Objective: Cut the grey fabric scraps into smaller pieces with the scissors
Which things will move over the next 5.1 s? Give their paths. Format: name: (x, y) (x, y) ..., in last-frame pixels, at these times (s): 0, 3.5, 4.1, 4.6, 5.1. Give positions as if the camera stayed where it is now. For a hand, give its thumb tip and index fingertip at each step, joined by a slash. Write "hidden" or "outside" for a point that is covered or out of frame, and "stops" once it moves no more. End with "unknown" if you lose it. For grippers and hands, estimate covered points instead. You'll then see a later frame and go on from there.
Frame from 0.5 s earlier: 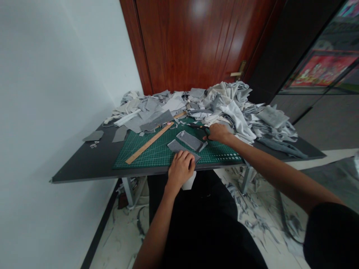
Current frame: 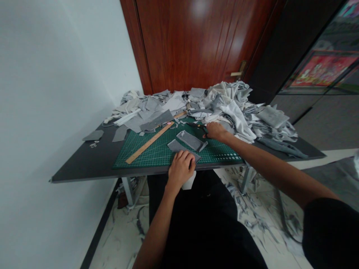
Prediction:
black scissors: (201, 128) (196, 125) (191, 124) (190, 124) (196, 125)
right hand: (204, 136)/(207, 129) (196, 135)/(204, 127) (193, 131)/(197, 124) (194, 130)/(196, 126) (194, 132)/(202, 130)

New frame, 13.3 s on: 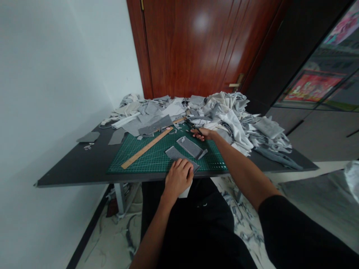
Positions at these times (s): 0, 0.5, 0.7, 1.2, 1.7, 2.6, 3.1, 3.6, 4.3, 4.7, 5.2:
black scissors: hidden (194, 127) (195, 127) (198, 126) (200, 125) (221, 124) (225, 124) (220, 117) (202, 91) (217, 104) (208, 131)
large jagged grey fabric scrap: hidden hidden hidden (186, 116) (190, 114) (218, 116) (222, 118) (203, 108) (156, 82) (135, 154) (135, 154)

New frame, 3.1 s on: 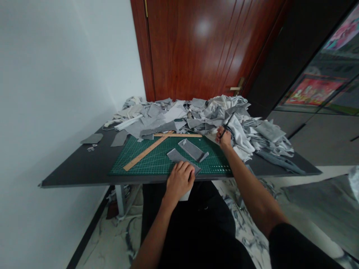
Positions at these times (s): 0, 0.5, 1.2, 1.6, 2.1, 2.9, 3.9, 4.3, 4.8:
black scissors: (226, 127) (221, 120) (204, 96) (219, 108) (209, 134) (216, 136) (221, 143) (224, 144) (230, 146)
large jagged grey fabric scrap: (223, 121) (204, 111) (159, 87) (138, 156) (138, 156) (140, 160) (164, 119) (181, 117) (177, 113)
left hand: (192, 171)/(193, 174) (192, 171)/(193, 173) (192, 171)/(193, 174) (192, 171)/(193, 173) (193, 172)/(194, 176) (143, 145)/(141, 147) (172, 97)/(171, 96) (195, 93)/(194, 92) (194, 86)/(193, 84)

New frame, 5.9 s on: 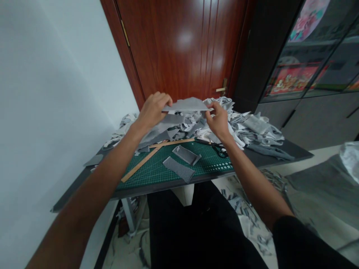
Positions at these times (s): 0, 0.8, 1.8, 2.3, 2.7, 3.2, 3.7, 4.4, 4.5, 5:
large jagged grey fabric scrap: (182, 109) (185, 153) (181, 155) (183, 158) (185, 158) (183, 160) (188, 166) stops
small grey fabric strip: (178, 168) (179, 174) (194, 178) (249, 169) (278, 126) hidden hidden hidden hidden hidden
left hand: (167, 110)/(171, 108) (173, 161)/(170, 164) (170, 159)/(171, 162) (171, 159)/(169, 164) (172, 161)/(169, 166) (173, 163)/(171, 166) (173, 166)/(171, 174) stops
right hand: (205, 110)/(204, 110) (182, 185)/(177, 176) (197, 164)/(193, 166) (259, 160)/(258, 166) (223, 133)/(219, 121) (195, 170)/(192, 165) (204, 170)/(202, 171) (226, 149)/(223, 146) (226, 150)/(222, 146) (223, 149)/(220, 146)

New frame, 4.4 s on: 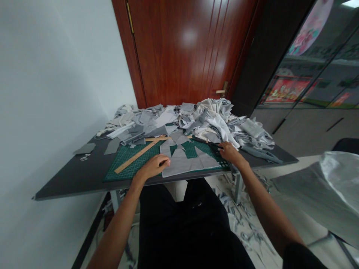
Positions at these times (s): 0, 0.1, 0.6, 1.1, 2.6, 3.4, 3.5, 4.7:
black scissors: (213, 145) (214, 145) (213, 146) (212, 145) (216, 153) (197, 152) (197, 152) (205, 153)
right hand: (222, 149)/(219, 146) (221, 150)/(218, 146) (219, 150)/(216, 146) (217, 148)/(218, 151) (217, 160)/(227, 158) (200, 154)/(205, 160) (198, 154)/(204, 159) (206, 154)/(213, 160)

